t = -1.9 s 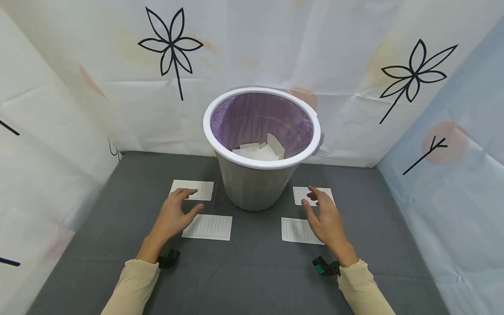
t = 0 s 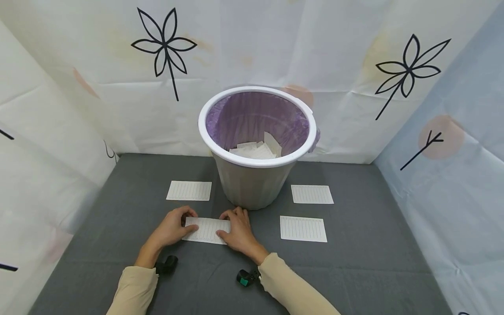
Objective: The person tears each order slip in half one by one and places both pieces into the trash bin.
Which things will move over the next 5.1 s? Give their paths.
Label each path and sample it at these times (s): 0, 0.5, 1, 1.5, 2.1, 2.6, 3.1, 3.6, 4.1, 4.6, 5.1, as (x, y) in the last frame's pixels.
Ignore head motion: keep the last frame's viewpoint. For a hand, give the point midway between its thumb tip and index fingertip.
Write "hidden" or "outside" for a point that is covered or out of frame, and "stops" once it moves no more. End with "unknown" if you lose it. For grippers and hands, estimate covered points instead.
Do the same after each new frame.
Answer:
white lined order slip: (206, 230) (218, 228) (247, 223) (261, 219) (264, 218) (266, 217) (265, 217) (263, 212) (262, 211) (257, 208) (246, 211)
left hand: (195, 224) (208, 221) (236, 213) (257, 208) (262, 207) (263, 204) (262, 203) (262, 199) (259, 197) (254, 195) (249, 195)
right hand: (216, 226) (231, 223) (261, 214) (272, 209) (267, 207) (268, 206) (267, 205) (269, 202) (270, 202) (273, 202) (280, 197)

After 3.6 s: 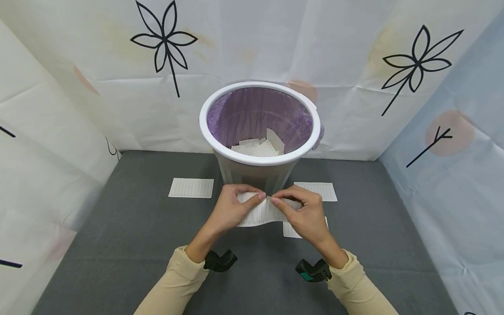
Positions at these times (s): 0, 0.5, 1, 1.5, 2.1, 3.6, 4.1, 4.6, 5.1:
white lined order slip: (265, 211) (265, 209) (260, 207) (248, 209) (234, 179) (246, 87) (247, 87) (262, 138) hidden
left hand: (264, 198) (262, 195) (256, 193) (251, 194) (240, 157) (250, 62) (252, 65) (255, 68) (259, 71)
right hand: (271, 201) (273, 200) (275, 201) (283, 196) (303, 166) (278, 68) (278, 70) (274, 74) (284, 78)

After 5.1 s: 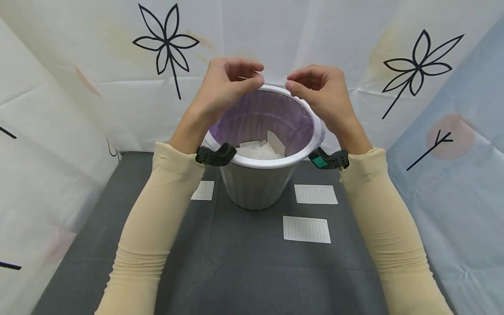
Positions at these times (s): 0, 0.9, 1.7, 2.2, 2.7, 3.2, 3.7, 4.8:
white lined order slip: (306, 229) (306, 229) (306, 229) (306, 229) (306, 229) (307, 230) (307, 231) (295, 226)
left hand: (262, 74) (276, 158) (296, 217) (294, 227) (293, 225) (294, 225) (295, 228) (289, 216)
right hand: (286, 81) (317, 145) (313, 201) (311, 218) (313, 223) (311, 227) (312, 230) (301, 221)

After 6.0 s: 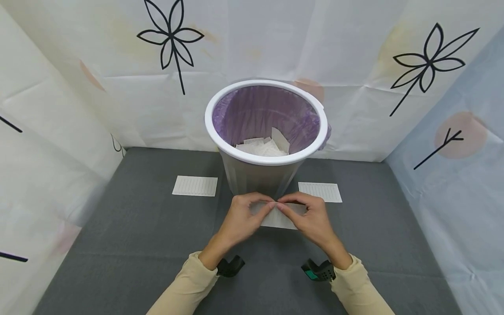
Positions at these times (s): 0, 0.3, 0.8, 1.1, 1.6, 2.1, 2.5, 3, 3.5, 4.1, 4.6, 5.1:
white lined order slip: (277, 216) (273, 214) (271, 217) (270, 215) (271, 213) (266, 211) (263, 211) (254, 214) (253, 205) (249, 137) (260, 91) (259, 79)
left hand: (275, 206) (270, 204) (269, 203) (268, 201) (267, 199) (264, 199) (261, 198) (258, 198) (261, 189) (255, 110) (266, 63) (266, 55)
right hand: (277, 206) (272, 206) (272, 206) (272, 205) (274, 203) (275, 204) (278, 203) (287, 197) (303, 178) (322, 111) (299, 66) (289, 60)

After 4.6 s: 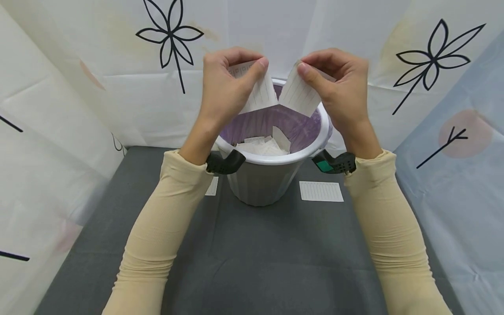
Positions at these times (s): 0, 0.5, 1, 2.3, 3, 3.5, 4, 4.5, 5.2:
white lined order slip: (260, 90) (258, 77) (254, 78) hidden hidden hidden hidden hidden hidden
white lined order slip: (212, 186) (212, 186) (212, 186) (212, 186) (212, 186) (212, 186) (212, 186) (212, 186) (196, 191)
left hand: (266, 61) (266, 53) (262, 56) (261, 77) (259, 157) (231, 190) (191, 182) (183, 180) (183, 182)
right hand: (299, 64) (289, 58) (283, 66) (285, 88) (293, 157) (283, 195) (257, 211) (229, 219) (198, 201)

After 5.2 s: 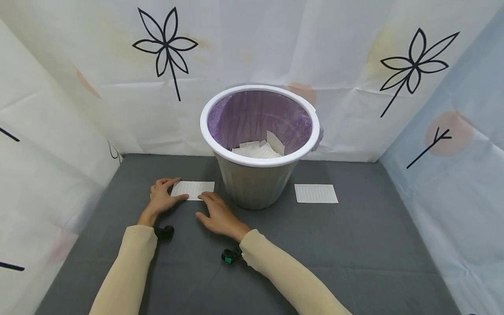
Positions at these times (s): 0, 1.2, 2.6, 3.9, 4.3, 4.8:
white lined order slip: (193, 191) (187, 197) (193, 206) (236, 214) (257, 205) (265, 200)
left hand: (180, 187) (183, 194) (189, 203) (232, 206) (252, 198) (261, 192)
right hand: (195, 206) (197, 193) (198, 198) (237, 209) (256, 198) (265, 192)

